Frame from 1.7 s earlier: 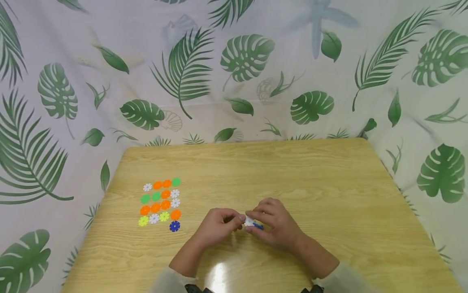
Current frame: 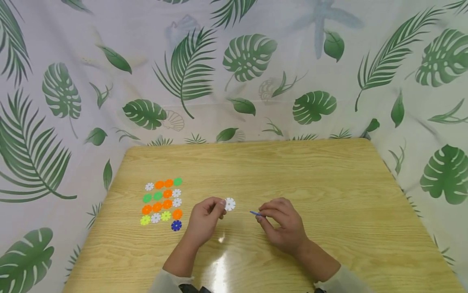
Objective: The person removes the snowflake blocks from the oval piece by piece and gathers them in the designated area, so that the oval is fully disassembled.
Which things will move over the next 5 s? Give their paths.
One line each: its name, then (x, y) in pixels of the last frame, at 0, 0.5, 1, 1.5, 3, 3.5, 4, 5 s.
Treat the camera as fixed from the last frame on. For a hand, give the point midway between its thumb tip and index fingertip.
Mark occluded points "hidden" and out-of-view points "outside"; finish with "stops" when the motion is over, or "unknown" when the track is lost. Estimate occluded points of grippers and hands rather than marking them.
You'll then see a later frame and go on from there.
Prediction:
white snowflake block: (230, 203) (194, 206) (172, 215) (165, 223) (165, 228) stops
blue snowflake block: (257, 213) (258, 214) (258, 214) (256, 214) (256, 215) (255, 215) (254, 215) (243, 219)
blue snowflake block: hidden hidden hidden (260, 222) (260, 223) (259, 223) (258, 224) (248, 226)
left hand: (234, 201) (202, 202) (181, 209) (175, 216) (174, 220) (173, 220) (181, 212) (236, 210)
right hand: (263, 210) (264, 210) (264, 210) (264, 210) (264, 211) (263, 211) (262, 212) (252, 215)

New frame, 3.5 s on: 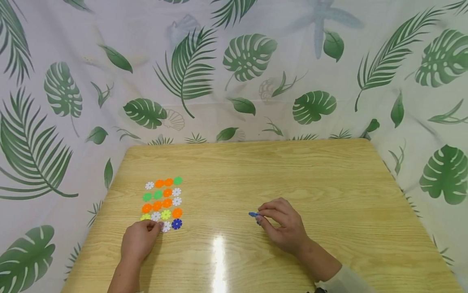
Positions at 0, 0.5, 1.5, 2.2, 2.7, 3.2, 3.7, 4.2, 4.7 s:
blue snowflake block: (254, 214) (254, 214) (242, 218) (236, 216) (233, 218) (213, 215) (167, 219) (149, 230) hidden
blue snowflake block: (258, 222) (257, 223) (247, 225) (244, 219) (240, 221) (234, 220) (241, 214) (225, 212) hidden
left hand: (173, 218) (181, 211) (235, 208) (242, 211) (236, 214) (217, 212) (177, 214) (160, 221) unknown
right hand: (262, 210) (261, 211) (251, 214) (245, 212) (242, 215) (239, 215) (244, 208) (229, 209) unknown

